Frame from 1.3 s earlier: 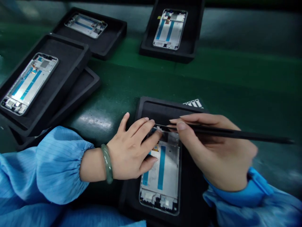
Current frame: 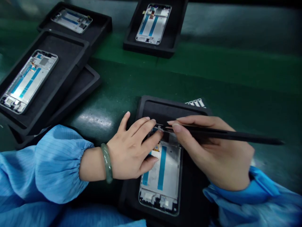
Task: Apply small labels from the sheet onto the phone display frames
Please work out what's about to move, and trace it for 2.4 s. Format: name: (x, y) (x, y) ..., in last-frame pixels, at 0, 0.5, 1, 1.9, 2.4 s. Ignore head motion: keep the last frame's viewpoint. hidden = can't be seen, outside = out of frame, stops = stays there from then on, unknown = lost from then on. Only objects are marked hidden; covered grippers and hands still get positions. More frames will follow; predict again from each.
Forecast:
long black tweezers: (220, 134) (219, 139) (222, 141) (218, 135) (217, 135)

